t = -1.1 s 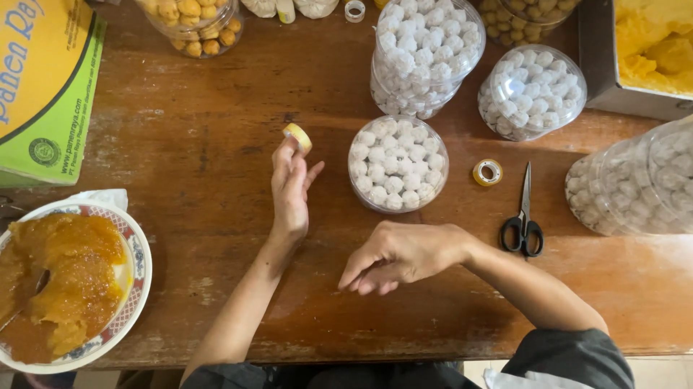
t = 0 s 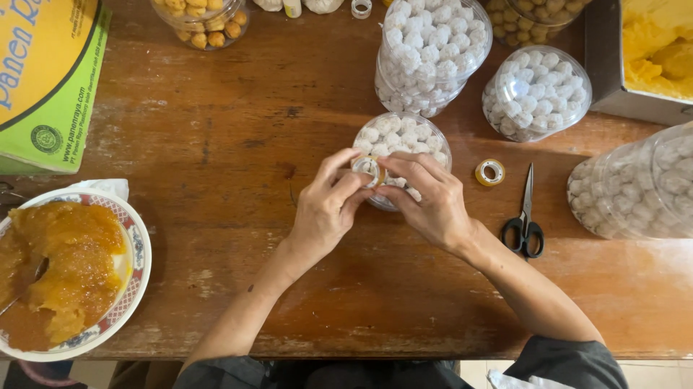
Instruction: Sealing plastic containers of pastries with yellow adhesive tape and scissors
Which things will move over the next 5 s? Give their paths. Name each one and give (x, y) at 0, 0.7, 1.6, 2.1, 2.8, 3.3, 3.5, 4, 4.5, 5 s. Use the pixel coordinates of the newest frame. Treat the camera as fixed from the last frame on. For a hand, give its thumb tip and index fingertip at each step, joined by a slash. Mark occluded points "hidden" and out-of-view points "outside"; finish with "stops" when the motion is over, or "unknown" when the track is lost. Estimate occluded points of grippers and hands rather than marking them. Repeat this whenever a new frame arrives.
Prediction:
small yellow tape roll: (369, 171) (368, 174) (366, 183) (365, 181) (364, 183) (364, 186) (364, 190) stops
left hand: (372, 187)/(370, 182) (374, 189)/(373, 183) (377, 197)/(372, 190) (372, 194)/(369, 191) (375, 199)/(366, 195) (378, 201)/(368, 192) (380, 204)/(370, 192) (380, 205)/(372, 196) (375, 208)/(373, 198) (385, 205)/(376, 195)
right hand: (378, 181)/(381, 160) (375, 184)/(378, 158) (372, 201)/(377, 174) (380, 190)/(376, 169) (374, 196)/(372, 188) (377, 195)/(378, 185) (378, 198)/(379, 188) (379, 193)/(376, 185) (375, 208)/(363, 190) (380, 199)/(383, 182)

